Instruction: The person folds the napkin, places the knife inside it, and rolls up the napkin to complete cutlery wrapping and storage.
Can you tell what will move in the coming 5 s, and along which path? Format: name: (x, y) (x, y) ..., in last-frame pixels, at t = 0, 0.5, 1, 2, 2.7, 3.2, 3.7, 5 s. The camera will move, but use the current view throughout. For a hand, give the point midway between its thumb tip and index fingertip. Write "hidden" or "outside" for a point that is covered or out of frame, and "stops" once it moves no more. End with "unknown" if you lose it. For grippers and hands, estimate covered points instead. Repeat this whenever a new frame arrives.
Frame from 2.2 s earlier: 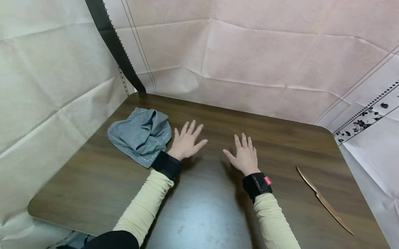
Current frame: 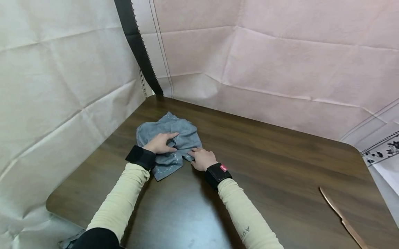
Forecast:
gray cloth napkin with white stitching: (170, 142) (190, 145) (215, 150) (241, 161) (239, 161) (237, 163) (234, 168) (222, 183)
left hand: (177, 141) (197, 147) (221, 156) (241, 156) (219, 147) (211, 142) (211, 141) (208, 138)
right hand: (188, 157) (207, 165) (228, 174) (261, 170) (264, 152) (272, 166) (266, 154) unknown

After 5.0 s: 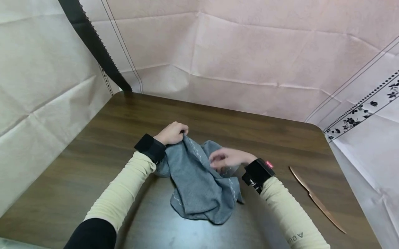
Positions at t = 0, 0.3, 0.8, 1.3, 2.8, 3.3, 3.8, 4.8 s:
gray cloth napkin with white stitching: (198, 178) (199, 178) (206, 160) (212, 148) (213, 150) (204, 150) (203, 151) (210, 141)
left hand: (181, 134) (179, 134) (173, 122) (170, 103) (182, 126) (220, 178) (211, 184) (151, 141)

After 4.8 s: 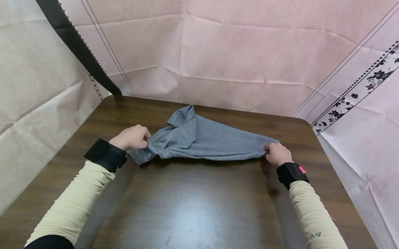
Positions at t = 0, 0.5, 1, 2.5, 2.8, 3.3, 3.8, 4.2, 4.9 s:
gray cloth napkin with white stitching: (202, 140) (202, 142) (211, 142) (210, 166) (212, 165) (210, 165) (207, 166) (205, 166) (210, 174)
left hand: (142, 143) (144, 137) (168, 121) (191, 147) (188, 150) (181, 151) unknown
right hand: (265, 154) (257, 151) (184, 156) (238, 163) (270, 171) (265, 164) (242, 155) (243, 166) (254, 158)

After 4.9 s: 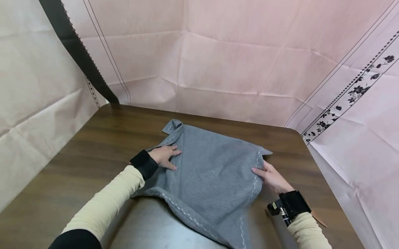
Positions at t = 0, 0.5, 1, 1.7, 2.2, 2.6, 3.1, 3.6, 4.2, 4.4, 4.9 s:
gray cloth napkin with white stitching: (207, 180) (205, 182) (201, 178) (202, 174) (201, 172) (202, 169) (201, 165) (202, 169) (203, 169) (203, 170) (204, 173)
left hand: (177, 160) (168, 169) (165, 135) (159, 122) (159, 124) (163, 120) (155, 111) unknown
right hand: (249, 164) (262, 166) (230, 161) (226, 161) (253, 145) (251, 137) (265, 129) (252, 141) (235, 150) (235, 154) (237, 172)

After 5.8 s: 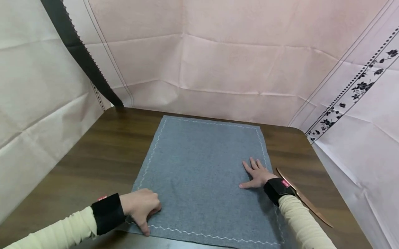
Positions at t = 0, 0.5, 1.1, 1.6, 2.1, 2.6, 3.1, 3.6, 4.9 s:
gray cloth napkin with white stitching: (206, 174) (207, 174) (211, 172) (214, 170) (217, 170) (220, 165) (223, 162) (227, 159) (232, 153)
left hand: (147, 224) (149, 218) (161, 169) (174, 166) (177, 189) (189, 187) (196, 183) (202, 179) (208, 168)

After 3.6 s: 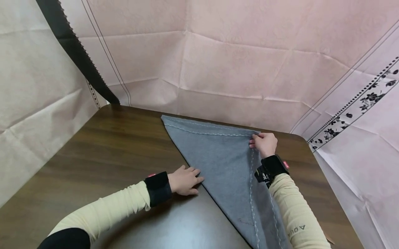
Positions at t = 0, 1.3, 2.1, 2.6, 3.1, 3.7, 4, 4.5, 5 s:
gray cloth napkin with white stitching: (226, 165) (231, 157) (232, 158) (229, 158) (215, 158) (204, 166) (204, 167) (203, 168) (201, 171)
left hand: (200, 186) (206, 175) (206, 173) (202, 164) (196, 177) (187, 198) (186, 191) (147, 178) (134, 183)
right hand: (253, 134) (260, 127) (244, 157) (241, 160) (234, 161) (222, 162) (215, 188) (252, 206) (262, 212)

